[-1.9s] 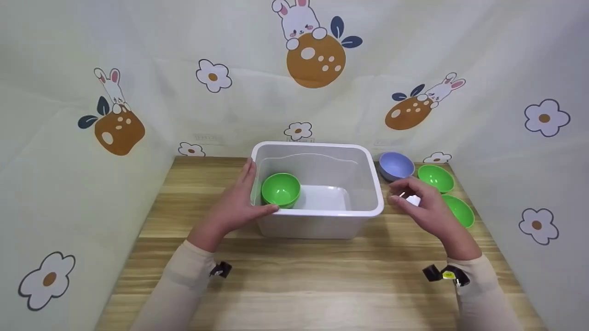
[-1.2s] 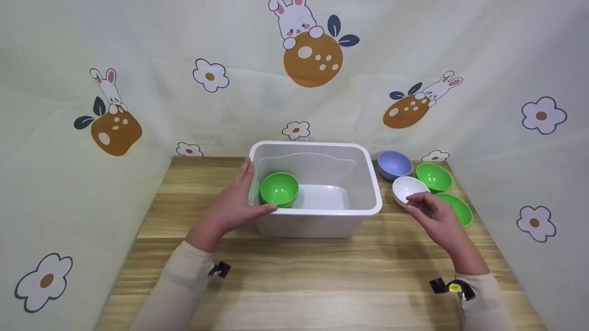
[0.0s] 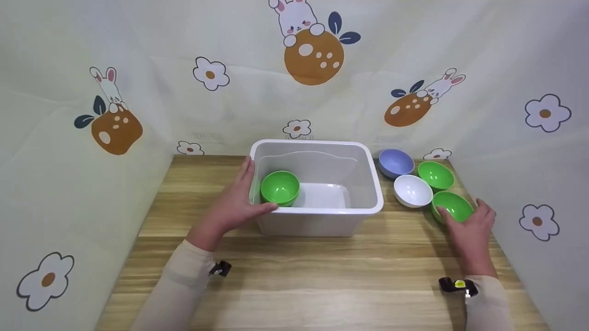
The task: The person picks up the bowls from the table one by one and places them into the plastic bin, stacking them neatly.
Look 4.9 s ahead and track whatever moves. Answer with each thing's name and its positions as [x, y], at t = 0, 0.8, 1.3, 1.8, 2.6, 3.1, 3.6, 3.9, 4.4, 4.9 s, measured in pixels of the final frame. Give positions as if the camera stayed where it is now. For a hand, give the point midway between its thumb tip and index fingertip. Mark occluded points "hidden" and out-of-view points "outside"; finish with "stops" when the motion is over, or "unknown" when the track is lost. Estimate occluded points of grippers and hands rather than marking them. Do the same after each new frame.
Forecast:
green plastic bowl: [452, 208] [452, 208] [452, 208] [458, 205] [452, 191] [439, 181] [422, 169] [412, 163] [398, 158] [384, 155]

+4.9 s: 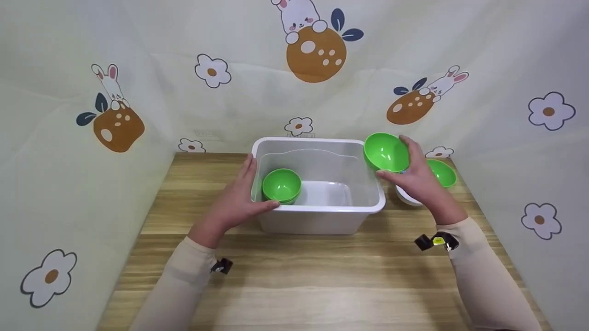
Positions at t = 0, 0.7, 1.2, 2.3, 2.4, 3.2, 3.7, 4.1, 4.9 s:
green plastic bowl: [387, 153] [368, 152] [351, 150] [316, 146] [311, 145] [293, 147] [287, 156] [283, 170] [280, 178]
right hand: [385, 156] [367, 156] [349, 154] [315, 152] [310, 150] [292, 152] [286, 160] [282, 173] [279, 180]

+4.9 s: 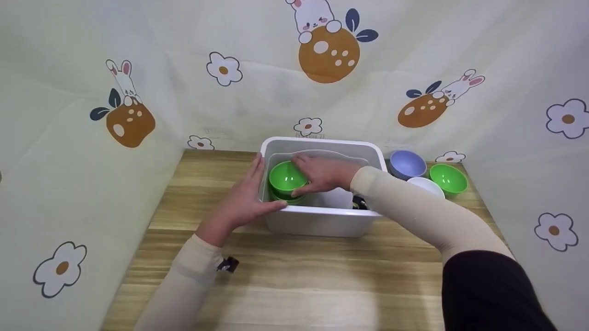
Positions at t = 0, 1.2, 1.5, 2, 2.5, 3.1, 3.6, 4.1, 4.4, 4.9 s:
right hand: [287, 180] [288, 188] [291, 187] [313, 169] [361, 170] [416, 195] [431, 209] [432, 209] [436, 205] [426, 200]

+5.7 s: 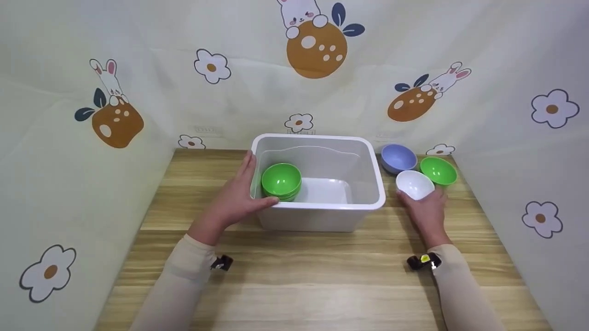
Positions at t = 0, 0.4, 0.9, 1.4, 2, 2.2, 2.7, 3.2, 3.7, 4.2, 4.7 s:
white plastic bowl: [415, 186] [415, 186] [415, 187] [415, 185] [416, 175] [415, 172] [409, 163] [401, 154] [389, 149] [373, 147] [354, 145]
right hand: [413, 191] [413, 191] [412, 191] [411, 189] [413, 180] [412, 176] [407, 167] [399, 159] [386, 154] [371, 151] [351, 150]

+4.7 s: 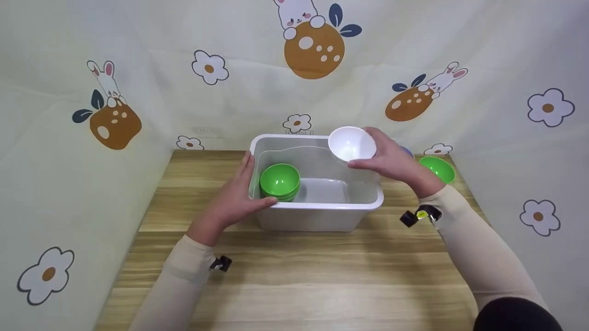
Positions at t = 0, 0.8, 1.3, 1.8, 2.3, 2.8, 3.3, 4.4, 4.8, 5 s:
white plastic bowl: [352, 145] [323, 143] [306, 142] [292, 144] [284, 153] [279, 162] [277, 172] [279, 178] stops
right hand: [349, 150] [320, 148] [305, 148] [290, 149] [282, 156] [276, 167] [276, 177] [279, 183] [282, 184] [289, 182]

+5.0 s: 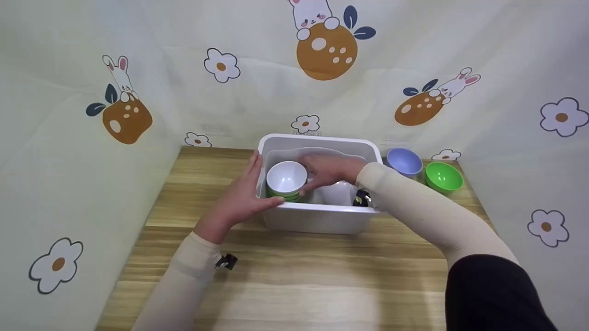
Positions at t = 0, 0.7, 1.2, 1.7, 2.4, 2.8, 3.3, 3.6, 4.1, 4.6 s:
right hand: [296, 183] [344, 161] [393, 169] [412, 184] [426, 193] [447, 186] [447, 184] [445, 181] [442, 179] [440, 178]

